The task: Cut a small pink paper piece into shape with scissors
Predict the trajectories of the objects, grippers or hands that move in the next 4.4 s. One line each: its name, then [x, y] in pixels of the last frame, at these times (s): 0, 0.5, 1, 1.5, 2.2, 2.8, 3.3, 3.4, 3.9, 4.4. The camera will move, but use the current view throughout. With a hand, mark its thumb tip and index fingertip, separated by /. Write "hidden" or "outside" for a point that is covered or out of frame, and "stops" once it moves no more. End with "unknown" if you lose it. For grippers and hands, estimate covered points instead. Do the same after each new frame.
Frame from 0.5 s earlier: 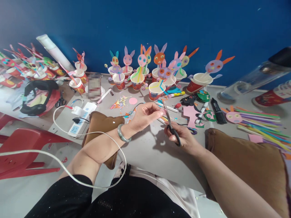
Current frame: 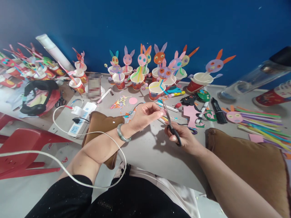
small pink paper piece: [163, 112] [162, 112] [162, 111] [162, 111] [161, 110] [161, 109] [161, 109] [160, 108] stops
left hand: [167, 112]/[161, 115] [165, 111]/[161, 113] [167, 113]/[162, 114] [166, 111]/[161, 114] [165, 109]/[161, 112] [164, 109]/[160, 111] [163, 107]/[160, 110] [163, 107]/[160, 109] [162, 106]/[159, 109] [161, 105]/[158, 108]

